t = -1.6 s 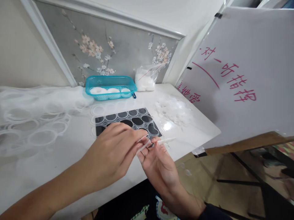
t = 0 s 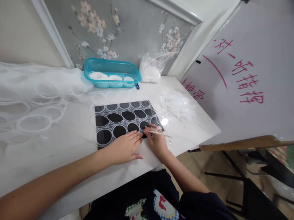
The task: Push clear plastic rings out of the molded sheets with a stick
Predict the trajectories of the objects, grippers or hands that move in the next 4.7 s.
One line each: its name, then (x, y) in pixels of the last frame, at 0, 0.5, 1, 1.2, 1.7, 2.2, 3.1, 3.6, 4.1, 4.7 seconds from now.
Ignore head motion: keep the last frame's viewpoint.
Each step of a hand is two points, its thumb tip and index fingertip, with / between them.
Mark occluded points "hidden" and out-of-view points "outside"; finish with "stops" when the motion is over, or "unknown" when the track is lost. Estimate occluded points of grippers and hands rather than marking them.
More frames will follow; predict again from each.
white stick: (158, 134) (190, 113) (150, 130) (150, 132) (145, 141) (147, 124) (139, 130) (137, 151) (130, 120) (121, 131)
bunch of clear plastic rings: (157, 129) (149, 128) (141, 128) (142, 130) (142, 130) (126, 123) (130, 128) (130, 132) (123, 123) (112, 133)
left hand: (145, 157)/(147, 143) (147, 166)/(144, 143) (148, 167)/(137, 142) (148, 168)/(138, 143) (147, 158)/(137, 144) (143, 168)/(137, 146) (135, 163)/(126, 145) (132, 167)/(122, 155) (126, 177)/(123, 152) (119, 173)/(115, 154)
right hand: (146, 132)/(141, 132) (172, 106)/(167, 107) (135, 134)/(133, 136) (135, 135)/(132, 137) (134, 139)/(129, 139) (132, 126)/(129, 128) (122, 138)/(119, 140) (123, 137)/(119, 137) (113, 129)/(110, 131) (104, 144)/(103, 147)

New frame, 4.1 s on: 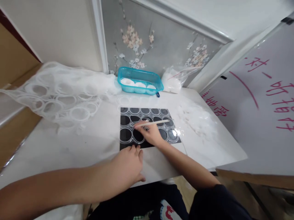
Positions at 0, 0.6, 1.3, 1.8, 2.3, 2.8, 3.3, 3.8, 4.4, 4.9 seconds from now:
white stick: (153, 123) (143, 131) (190, 84) (252, 78) (213, 95) (200, 98) (166, 122) (156, 122) (160, 123) (166, 125)
bunch of clear plastic rings: (146, 125) (135, 132) (165, 91) (218, 96) (180, 113) (156, 114) (153, 110) (149, 111) (153, 113) (159, 117)
single clear plastic ring: hidden hidden hidden hidden hidden hidden hidden (163, 139) (161, 126) (189, 107)
left hand: (141, 177)/(141, 152) (135, 171)/(133, 152) (128, 161)/(131, 150) (202, 118)/(215, 94) (171, 109)/(185, 97) (163, 98)/(162, 102) (167, 91)/(166, 92) (161, 96)/(158, 100) (168, 100)/(162, 100) (176, 106)/(173, 103)
right hand: (136, 128)/(134, 130) (127, 140)/(126, 142) (165, 80)/(157, 86) (230, 82)/(219, 84) (199, 106)/(192, 107) (179, 115)/(175, 113) (157, 103)/(151, 101) (157, 119)/(156, 115) (158, 126)/(157, 128) (181, 111)/(178, 105)

